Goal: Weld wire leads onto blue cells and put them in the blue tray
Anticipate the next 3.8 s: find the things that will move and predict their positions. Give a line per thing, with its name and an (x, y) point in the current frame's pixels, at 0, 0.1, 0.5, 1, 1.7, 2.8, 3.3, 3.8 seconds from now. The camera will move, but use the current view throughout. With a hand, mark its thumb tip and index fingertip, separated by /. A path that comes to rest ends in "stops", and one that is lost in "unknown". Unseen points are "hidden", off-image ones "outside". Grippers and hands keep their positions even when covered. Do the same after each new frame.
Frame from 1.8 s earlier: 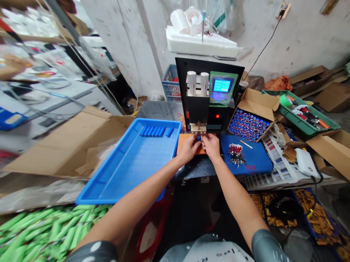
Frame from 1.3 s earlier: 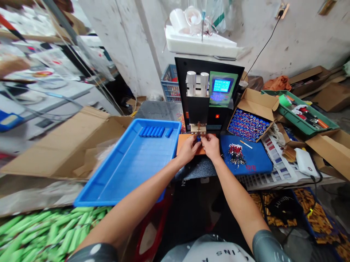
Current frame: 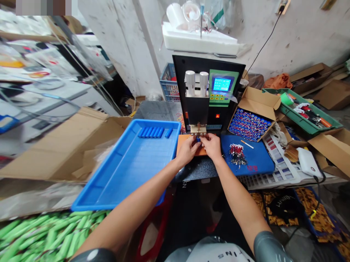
blue cylindrical cell: (198, 139) (197, 141) (200, 140) (232, 137) (241, 114) hidden hidden hidden
left hand: (200, 143)/(201, 140) (200, 143)/(201, 141) (203, 145)/(201, 142) (236, 138)/(228, 133) (241, 112)/(237, 110) (238, 111)/(241, 110) (251, 149)/(250, 144) (161, 151)/(160, 149)
right hand: (200, 136)/(200, 139) (200, 136)/(200, 139) (204, 140)/(204, 142) (247, 147)/(242, 146) (251, 152)/(246, 153) stops

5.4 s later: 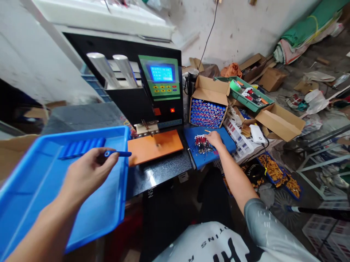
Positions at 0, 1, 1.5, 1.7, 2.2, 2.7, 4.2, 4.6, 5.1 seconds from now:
blue cylindrical cell: (118, 154) (128, 153) (134, 152) (136, 151) (180, 145) (170, 145) (155, 150) (144, 147) (154, 141)
thin red and black wire lead: hidden hidden hidden (208, 132) (200, 131) (180, 137) (165, 149) (174, 142) (166, 139)
right hand: (205, 135)/(208, 140) (204, 137)/(205, 143) (208, 135)/(207, 136) (208, 130)/(208, 132) (200, 124)/(199, 128) (181, 131)/(180, 133) (167, 148)/(166, 149) (175, 143)/(174, 145) (169, 138)/(169, 140)

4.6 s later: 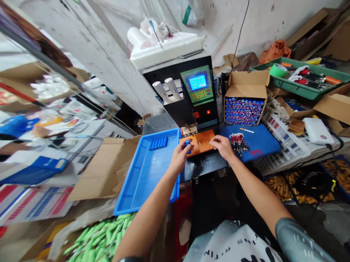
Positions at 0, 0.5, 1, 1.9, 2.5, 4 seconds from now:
blue cylindrical cell: (188, 145) (195, 140) stops
thin red and black wire lead: (210, 141) (204, 139) (198, 135) stops
left hand: (193, 145)/(192, 140) (199, 141)/(199, 140) stops
right hand: (211, 142)/(211, 144) (206, 137)/(206, 139) (198, 135)/(199, 136) (196, 135)/(197, 137) (196, 135)/(197, 137) (194, 140)/(202, 141)

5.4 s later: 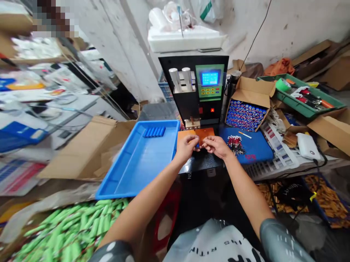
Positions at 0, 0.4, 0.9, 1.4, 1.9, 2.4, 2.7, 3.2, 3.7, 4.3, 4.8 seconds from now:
blue cylindrical cell: (197, 145) (193, 138) (195, 134) (195, 134) (196, 133) (195, 134) (195, 133) (195, 133) (195, 134) (196, 134) (212, 136)
thin red and black wire lead: (202, 145) (200, 138) (201, 135) (201, 134) (199, 130) (198, 131) (198, 131) (198, 131) (198, 132) (199, 132) hidden
left hand: (201, 139)/(199, 139) (200, 141)/(197, 136) (198, 137)/(198, 134) (198, 138)/(198, 134) (199, 137)/(199, 135) (199, 136)/(199, 133) (198, 136)/(199, 132) (199, 136)/(199, 134) (199, 136)/(199, 134) (200, 137)/(199, 135) (217, 136)/(215, 131)
right hand: (204, 141)/(205, 143) (202, 136)/(203, 137) (199, 131)/(201, 135) (200, 132)/(202, 136) (198, 129)/(200, 131) (197, 130)/(198, 133) (197, 130)/(198, 133) (197, 131)/(198, 134) (197, 131)/(198, 134) (200, 132)/(200, 135) (248, 126)/(244, 130)

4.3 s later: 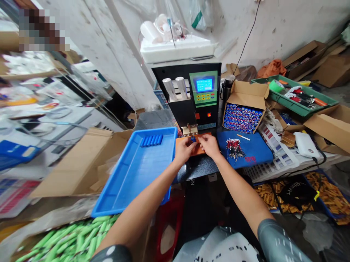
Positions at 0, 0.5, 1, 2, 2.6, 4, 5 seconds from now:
blue cylindrical cell: (193, 140) (209, 141) (237, 113) (234, 109) hidden hidden hidden
thin red and black wire lead: hidden hidden hidden hidden hidden (229, 142) (216, 142)
left hand: (198, 142)/(196, 141) (214, 141)/(213, 136) (240, 115)/(234, 113) (237, 106)/(237, 107) (235, 108)/(240, 104) (189, 164)/(192, 161) (214, 149)/(213, 146)
right hand: (198, 137)/(198, 141) (245, 128)/(242, 132) (254, 139)/(249, 142) (251, 139)/(245, 143) (252, 140)/(245, 143) (230, 139)/(230, 140) (218, 135)/(216, 137)

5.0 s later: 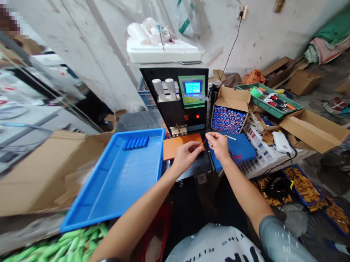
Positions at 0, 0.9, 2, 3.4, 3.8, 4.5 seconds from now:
blue cylindrical cell: (145, 142) (145, 142) (150, 148) (182, 140) stops
thin red and black wire lead: (205, 141) (191, 146) (189, 146) (186, 137) stops
left hand: (203, 148)/(202, 146) (162, 150)/(163, 153) (148, 153)/(145, 152) (185, 143)/(186, 138) stops
right hand: (206, 134)/(205, 137) (191, 145)/(193, 147) (190, 146)/(191, 148) (186, 137)/(185, 138) (184, 137)/(185, 139) (183, 137)/(184, 139)

